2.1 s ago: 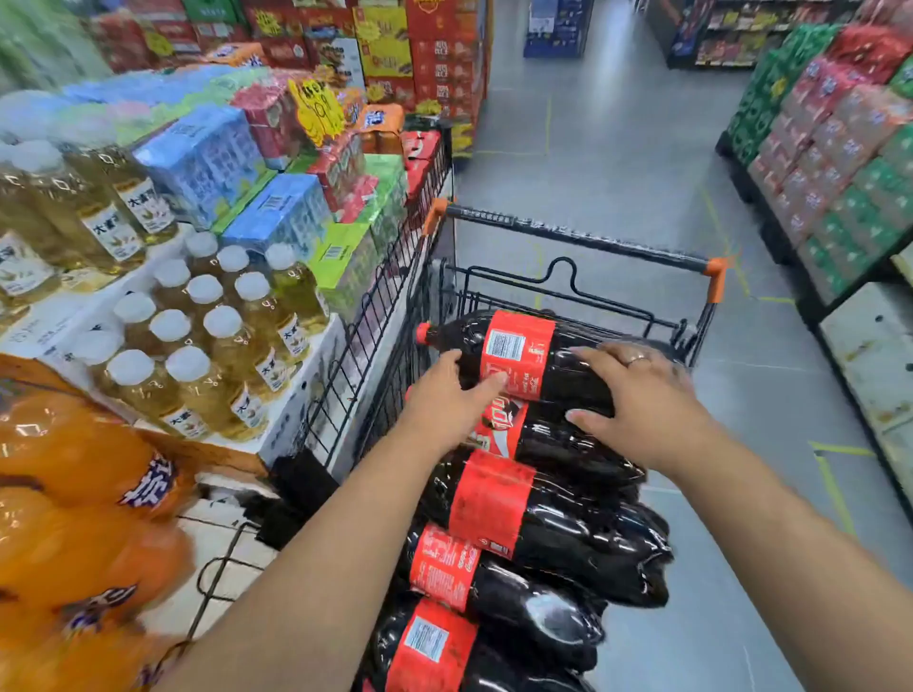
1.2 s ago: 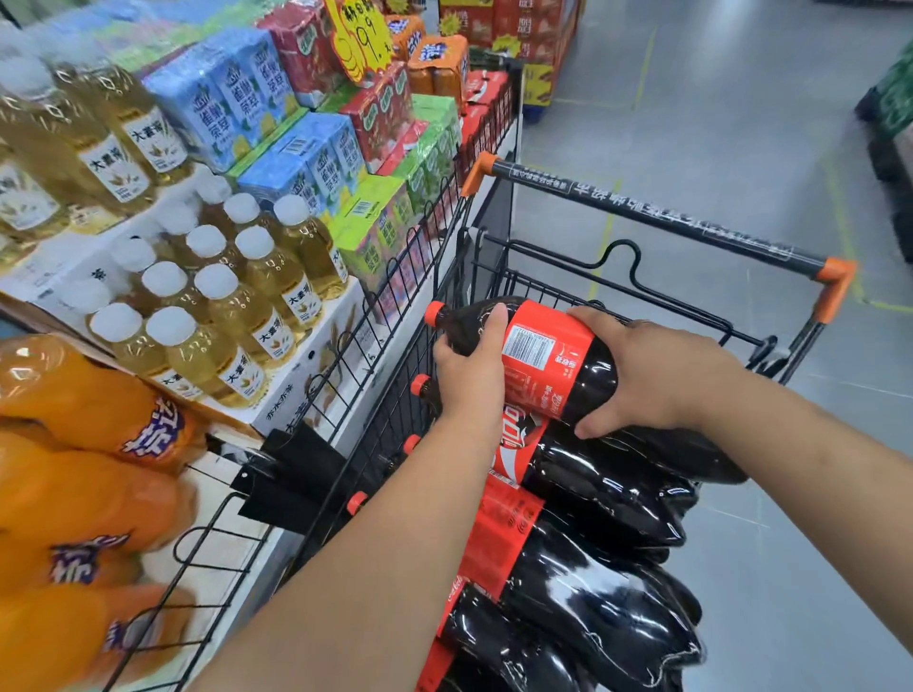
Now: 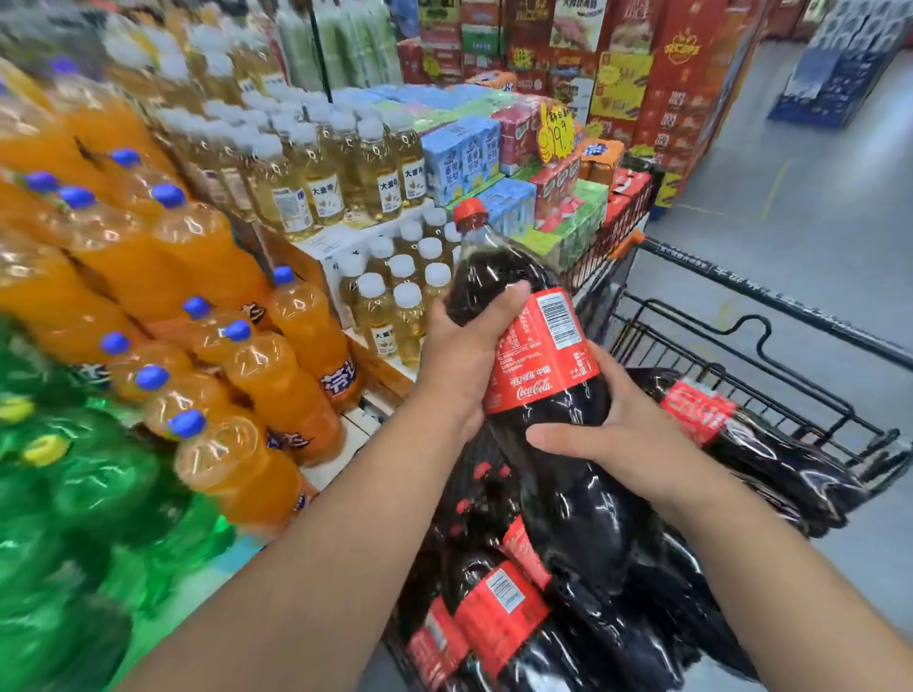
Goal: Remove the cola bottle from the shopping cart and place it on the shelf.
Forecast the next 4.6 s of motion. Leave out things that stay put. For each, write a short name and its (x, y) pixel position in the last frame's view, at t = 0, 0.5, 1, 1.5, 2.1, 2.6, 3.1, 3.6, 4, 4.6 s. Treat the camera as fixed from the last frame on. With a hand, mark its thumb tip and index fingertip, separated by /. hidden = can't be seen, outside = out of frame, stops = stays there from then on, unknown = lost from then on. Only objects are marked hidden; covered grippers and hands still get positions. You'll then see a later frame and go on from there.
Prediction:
large cola bottle with red cap: (549, 392) (162, 563) outside outside outside outside outside outside outside outside
left hand: (533, 295)/(479, 293) (88, 446)/(101, 409) outside outside outside outside outside outside outside outside
right hand: (522, 452)/(548, 352) outside/(194, 477) outside outside outside outside outside outside outside outside

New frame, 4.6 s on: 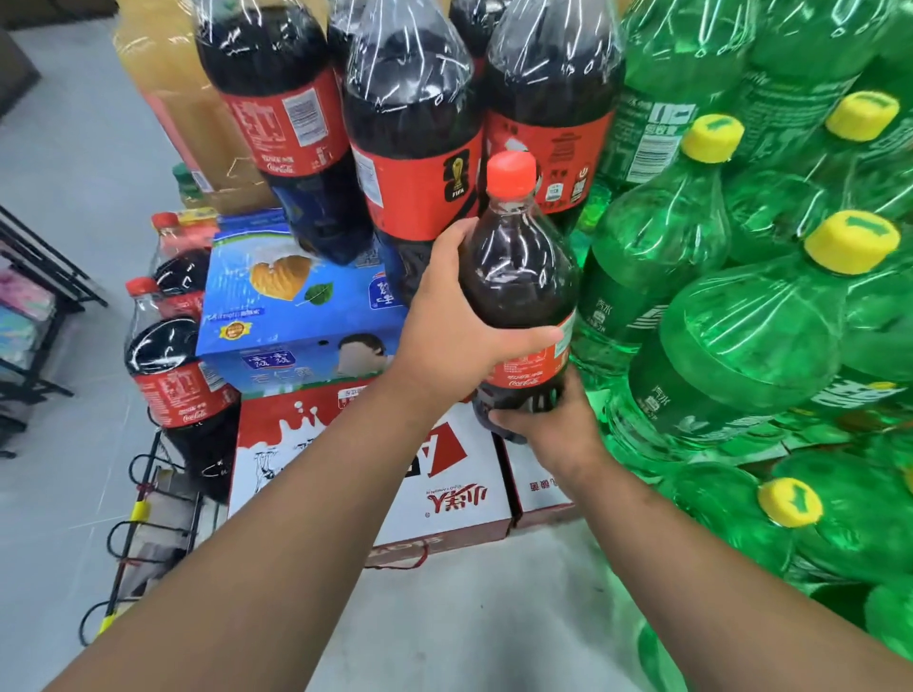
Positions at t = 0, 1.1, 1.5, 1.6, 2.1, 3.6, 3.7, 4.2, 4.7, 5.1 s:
large cola bottle with red cap: (521, 321) (532, 304) (530, 309) (541, 333) stops
left hand: (563, 337)/(483, 223) (555, 340)/(483, 213) (509, 314)/(478, 196) (530, 300)/(511, 176) outside unknown
right hand: (492, 419)/(535, 358) (503, 402)/(559, 356) (526, 399)/(564, 310) (548, 382)/(575, 272) outside unknown

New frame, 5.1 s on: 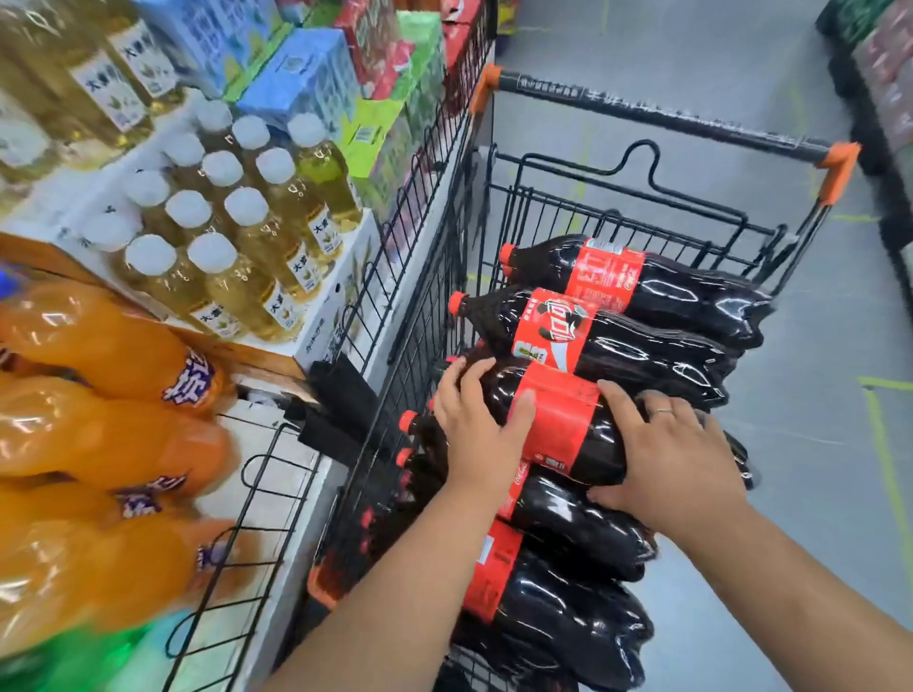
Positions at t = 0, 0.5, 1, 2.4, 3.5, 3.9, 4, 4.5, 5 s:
large cola bottle with black cap: (585, 428) (583, 427) (596, 427) outside hidden hidden hidden hidden hidden
left hand: (531, 392)/(497, 366) (527, 373)/(458, 371) (544, 345)/(480, 361) outside unknown
right hand: (580, 483)/(607, 368) (580, 486)/(598, 364) (591, 499)/(610, 371) outside unknown

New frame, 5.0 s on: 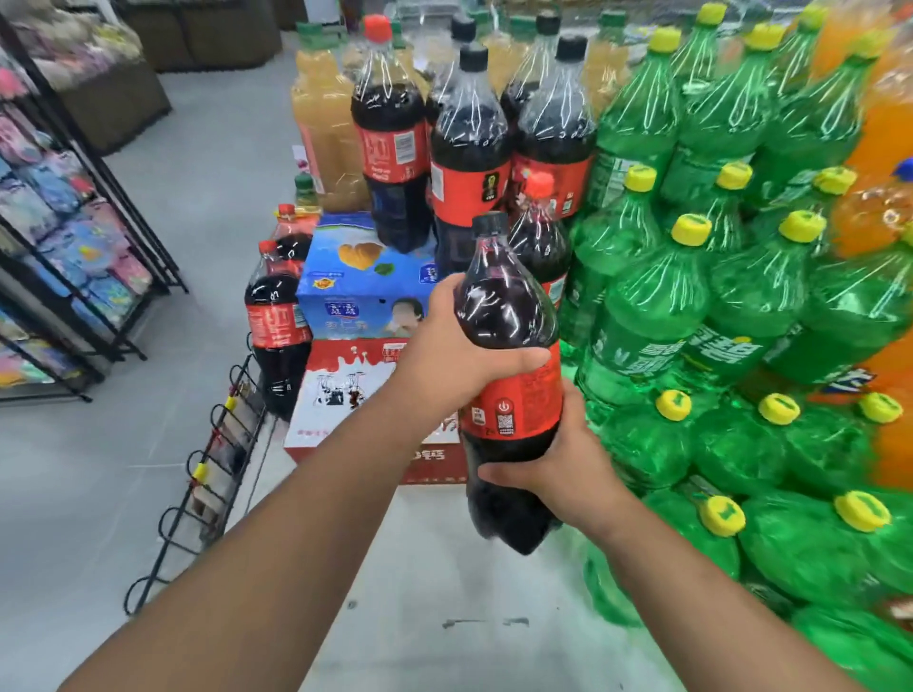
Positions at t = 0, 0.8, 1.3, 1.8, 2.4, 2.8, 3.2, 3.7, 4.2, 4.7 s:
large cola bottle with black cap: (511, 399) (540, 352) (549, 355) (553, 359) (552, 353) (550, 349) (545, 346) (528, 343) stops
left hand: (542, 363)/(479, 283) (565, 351)/(515, 262) (571, 355)/(523, 265) (572, 365)/(527, 275) (571, 362)/(524, 267) (553, 371)/(511, 273) (536, 361)/(520, 270) (631, 421)/(645, 312) outside unknown
right hand: (481, 476)/(538, 375) (498, 408)/(552, 352) (519, 411)/(558, 353) (497, 425)/(545, 390) (497, 414)/(549, 379) (498, 408)/(557, 377) (531, 412)/(583, 349) (647, 448)/(687, 352) outside unknown

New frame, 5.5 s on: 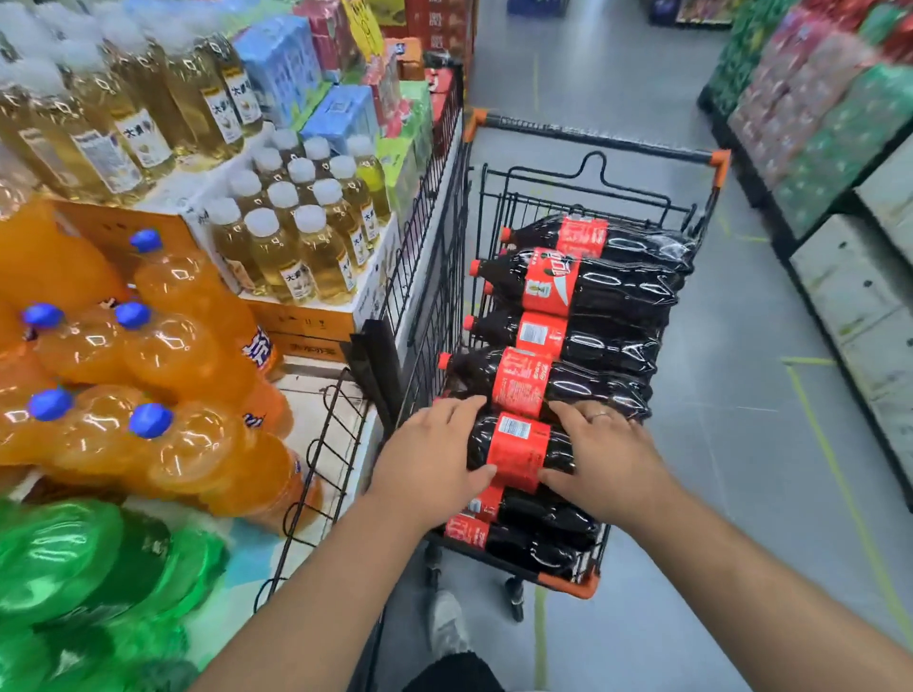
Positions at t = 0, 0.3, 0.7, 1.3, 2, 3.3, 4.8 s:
large cola bottle with red cap: (549, 385) (549, 385) (549, 385) (549, 385) (545, 385) (551, 336) outside
left hand: (498, 452)/(481, 381) (492, 433)/(476, 385) (501, 391)/(478, 361) (508, 338)/(478, 374) (499, 331)/(478, 369) (525, 285)/(474, 286) outside
right hand: (534, 466)/(551, 392) (534, 467)/(558, 403) (550, 445)/(575, 391) (561, 413)/(574, 354) (557, 418)/(556, 347) (559, 383)/(557, 316) outside

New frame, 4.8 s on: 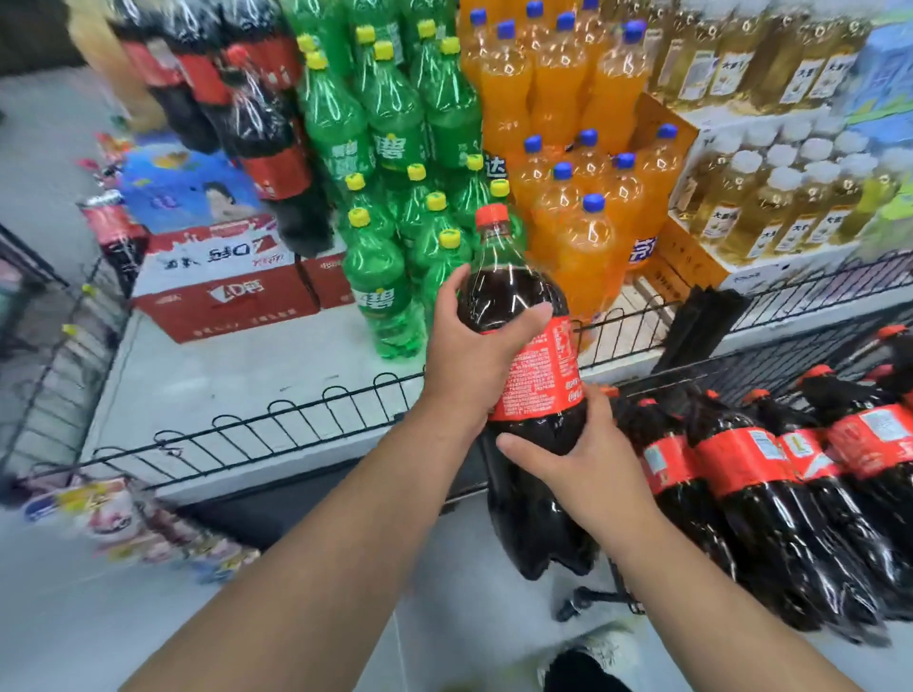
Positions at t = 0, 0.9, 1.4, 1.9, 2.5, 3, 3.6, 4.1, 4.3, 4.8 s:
large cola bottle with red cap: (534, 397) (224, 368) (211, 278) (201, 223) (193, 174) (213, 163) (229, 158) (238, 149) stops
left hand: (540, 314)/(469, 269) (206, 293)/(153, 271) (194, 211)/(154, 215) (198, 174)/(159, 162) (193, 147)/(158, 111) (205, 136)/(170, 105) (218, 140)/(188, 104) (227, 139)/(197, 98) stops
right hand: (487, 446)/(550, 380) (195, 418)/(258, 352) (198, 312)/(230, 263) (191, 262)/(226, 218) (198, 235)/(226, 195) (213, 236)/(245, 212) (229, 227)/(264, 213) (238, 215)/(267, 210) stops

